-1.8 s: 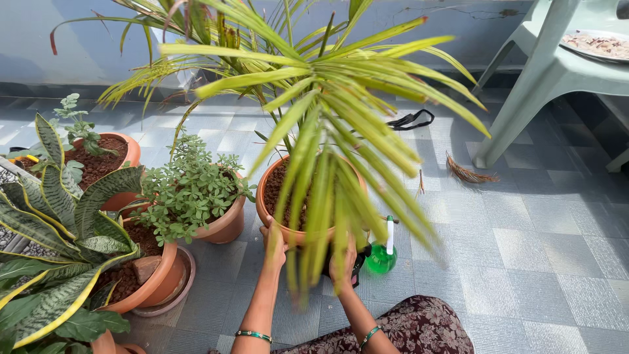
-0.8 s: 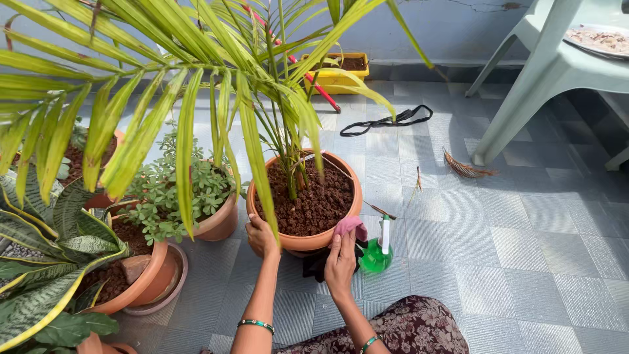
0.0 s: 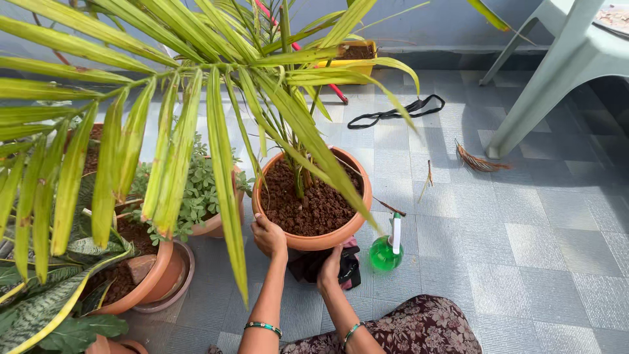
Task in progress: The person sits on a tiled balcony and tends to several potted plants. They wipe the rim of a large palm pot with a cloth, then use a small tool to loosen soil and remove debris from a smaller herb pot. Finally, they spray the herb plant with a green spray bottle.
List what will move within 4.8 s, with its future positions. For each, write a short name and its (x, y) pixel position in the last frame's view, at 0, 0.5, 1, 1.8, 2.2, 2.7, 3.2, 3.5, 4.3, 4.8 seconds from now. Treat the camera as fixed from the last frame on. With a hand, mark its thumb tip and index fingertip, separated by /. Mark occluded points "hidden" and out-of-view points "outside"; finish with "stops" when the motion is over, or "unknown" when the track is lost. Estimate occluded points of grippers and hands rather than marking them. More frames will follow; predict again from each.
large terracotta pot with palm: (312, 199) (312, 197) (309, 199) (303, 206) stops
pink and black cloth: (331, 265) (340, 267) (354, 254) (346, 244) (364, 237) (348, 254) (345, 256) (345, 260) (350, 247) (363, 232)
left hand: (259, 216)/(263, 221) (259, 213)/(265, 217) (261, 222)/(270, 230) (239, 211)/(255, 225) (244, 209)/(241, 210) (247, 208)/(240, 208) stops
right hand: (342, 241)/(338, 235) (354, 211)/(345, 210) (370, 238)/(366, 230) (349, 225)/(357, 213) (361, 174)/(352, 177) (345, 240)/(345, 229) (346, 226)/(344, 220) (342, 230)/(337, 227) (352, 207)/(355, 192) (349, 162)/(343, 161)

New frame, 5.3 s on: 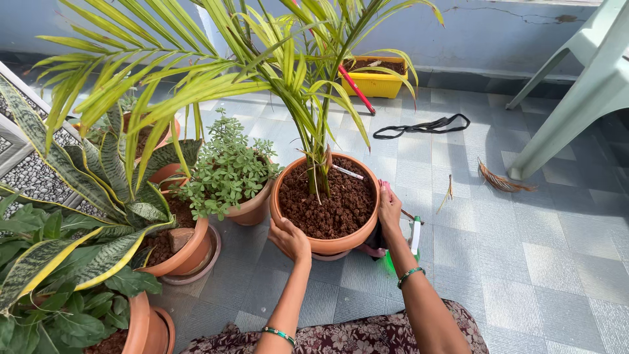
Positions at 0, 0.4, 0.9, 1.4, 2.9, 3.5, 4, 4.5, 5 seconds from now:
large terracotta pot with palm: (325, 205) (323, 212) (312, 210) (312, 209) (312, 209) (317, 214) (311, 206) stops
pink and black cloth: (376, 236) (358, 266) (370, 246) (354, 259) (359, 251) (359, 261) (359, 253) (362, 237) (366, 241)
left hand: (283, 216)/(269, 217) (272, 214)/(258, 210) (261, 197)/(255, 190) (260, 193)/(257, 189) (294, 221)/(262, 223) (272, 208)/(260, 197) (275, 209)/(255, 202) stops
right hand: (384, 186)/(380, 185) (372, 233)/(371, 228) (363, 176)/(356, 175) (349, 242)/(339, 236) (368, 181)/(365, 176) (372, 213)/(372, 214) (363, 185)/(360, 178) (368, 193)/(366, 186) (366, 199)/(369, 192)

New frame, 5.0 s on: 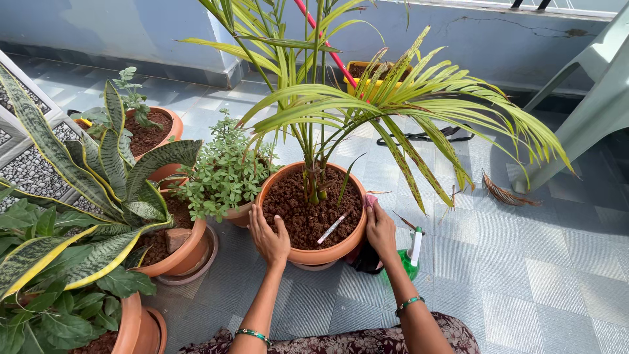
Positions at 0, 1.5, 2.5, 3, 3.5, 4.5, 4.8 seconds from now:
pink and black cloth: (367, 252) (367, 251) (365, 265) (351, 283) (347, 289) (367, 284) (368, 269)
left hand: (277, 217)/(256, 205) (277, 212)/(255, 200) (279, 223)/(257, 218) stops
right hand: (369, 209)/(372, 202) (366, 179)/(362, 194) (371, 210)/(368, 200) (362, 253)/(356, 253) (328, 268)/(331, 265) (376, 259)/(377, 253) (375, 226)/(381, 213)

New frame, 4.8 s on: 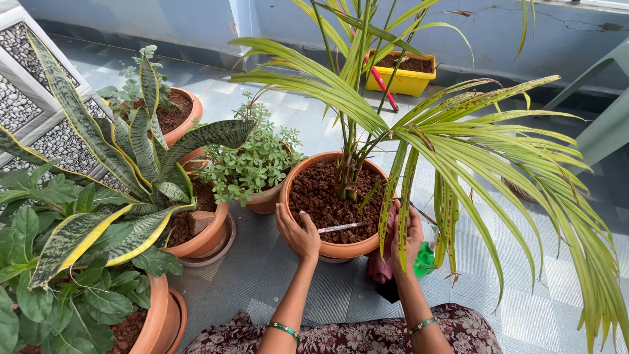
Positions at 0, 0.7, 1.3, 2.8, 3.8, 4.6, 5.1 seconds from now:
large terracotta pot with palm: (336, 206) (337, 212) (339, 218) (365, 175) (391, 152) stops
pink and black cloth: (383, 262) (369, 269) (367, 287) stops
small thin white tool: (338, 227) (338, 227) (333, 232) (389, 190) (421, 162) (396, 179) (392, 196)
small terracotta pot with bushy herb: (255, 167) (255, 167) (255, 167) (255, 167) (261, 168) (277, 183) (296, 209)
left hand: (301, 212)/(279, 204) (292, 218)/(278, 205) (320, 251)/(281, 216) (368, 217)/(314, 178) (278, 186)/(283, 201) (267, 211)/(282, 211) (269, 237)/(284, 241)
right hand: (399, 218)/(406, 206) (382, 240)/(389, 224) (338, 234)/(337, 228) (382, 185)/(385, 185) (430, 159)/(423, 159) (406, 173)/(398, 174) (405, 191)/(396, 193)

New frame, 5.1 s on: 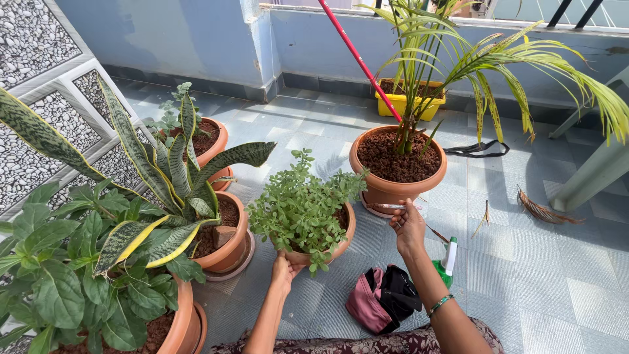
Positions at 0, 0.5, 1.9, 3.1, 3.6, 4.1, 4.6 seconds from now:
small thin white tool: (398, 206) (395, 214) (348, 202) (347, 210) (340, 211) (343, 213) hidden
left hand: (283, 248)/(298, 252) (350, 256)/(347, 246) (316, 258)/(304, 208) stops
right hand: (409, 201)/(401, 203) (406, 208)/(399, 212) (347, 204)/(349, 201) (343, 210)/(346, 207) (343, 220)/(340, 217) (346, 217)/(345, 212) (334, 216)/(339, 211)

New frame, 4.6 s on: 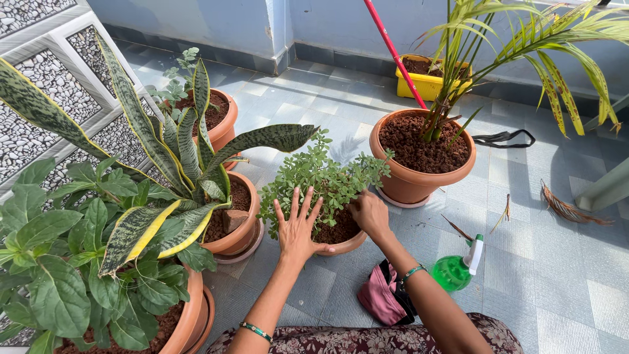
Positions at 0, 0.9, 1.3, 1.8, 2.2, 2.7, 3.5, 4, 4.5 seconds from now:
right hand: (351, 207)/(357, 202) (345, 204)/(353, 198) (384, 193)/(392, 194) (356, 200)/(359, 195) (354, 221)/(358, 216) (350, 200)/(357, 196) (365, 210)/(370, 207) (364, 203)/(371, 200) (353, 215)/(358, 209)

